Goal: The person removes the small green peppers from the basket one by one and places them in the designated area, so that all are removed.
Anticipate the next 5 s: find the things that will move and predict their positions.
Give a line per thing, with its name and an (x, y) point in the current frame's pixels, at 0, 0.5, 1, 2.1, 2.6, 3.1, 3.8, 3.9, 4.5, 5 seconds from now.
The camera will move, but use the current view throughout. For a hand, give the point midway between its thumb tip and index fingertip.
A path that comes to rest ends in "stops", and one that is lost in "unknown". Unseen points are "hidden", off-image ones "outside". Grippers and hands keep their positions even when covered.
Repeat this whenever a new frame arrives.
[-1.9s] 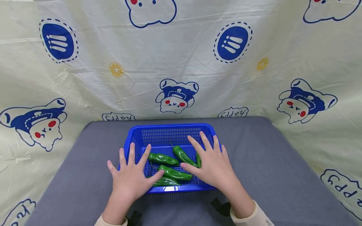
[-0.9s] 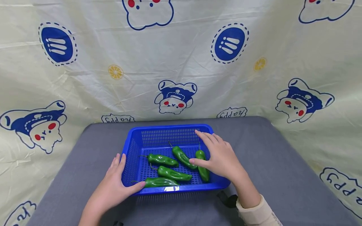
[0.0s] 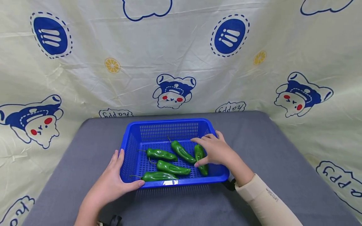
light green pepper: (201, 159) (201, 159) (200, 162) (200, 151) (208, 149) (226, 146) (238, 148) (237, 148) (238, 158) (238, 161)
right hand: (199, 151) (199, 154) (198, 159) (197, 145) (206, 139) (222, 135) (234, 137) (234, 139) (233, 148) (233, 150)

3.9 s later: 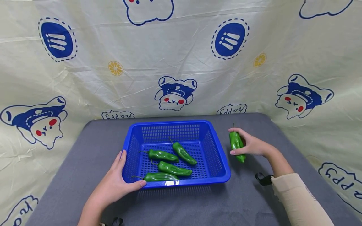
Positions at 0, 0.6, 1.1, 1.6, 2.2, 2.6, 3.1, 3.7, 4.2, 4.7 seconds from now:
light green pepper: (237, 146) (237, 156) (237, 158) (232, 152) stops
right hand: (235, 140) (235, 150) (234, 151) (238, 146) (232, 129) (218, 127) (200, 129) (189, 142) (185, 151) (185, 154)

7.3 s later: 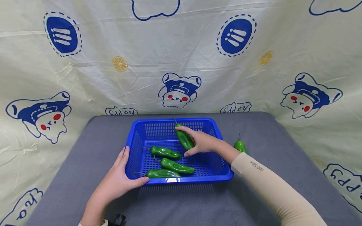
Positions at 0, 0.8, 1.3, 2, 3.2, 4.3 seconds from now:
green pepper: (185, 139) (186, 133) (193, 128) (214, 125) (248, 135) (254, 151)
right hand: (186, 140) (188, 136) (195, 131) (215, 127) (248, 133) (253, 149)

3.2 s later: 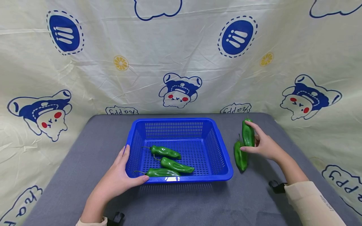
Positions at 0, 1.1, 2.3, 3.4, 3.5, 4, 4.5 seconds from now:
green pepper: (248, 135) (254, 152) stops
right hand: (248, 133) (253, 150) (237, 124) (197, 117) (194, 118) (179, 127) (169, 138)

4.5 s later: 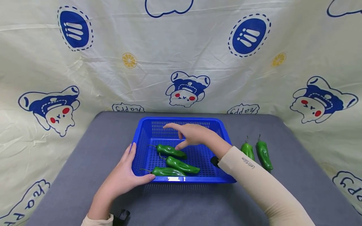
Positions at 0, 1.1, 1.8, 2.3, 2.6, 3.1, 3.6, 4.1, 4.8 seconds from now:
green pepper: (171, 152) (170, 152) (171, 150) (172, 149) (172, 150) (175, 148) (181, 145) (195, 131) (229, 127)
right hand: (176, 138) (172, 150) (172, 149) (172, 148) (172, 150) (176, 149) (185, 148) (195, 133) (228, 126)

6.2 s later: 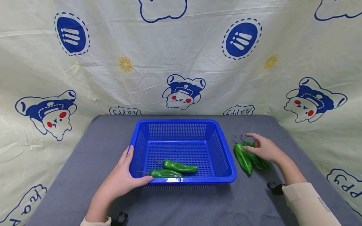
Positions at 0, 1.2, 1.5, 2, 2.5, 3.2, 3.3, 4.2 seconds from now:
green pepper: (180, 167) (180, 167) (180, 167) (180, 167) (179, 168) (180, 167) (180, 167) (183, 151)
right hand: (248, 141) (187, 134) (180, 146) (181, 159) (180, 167) (180, 166) (180, 166) (183, 148)

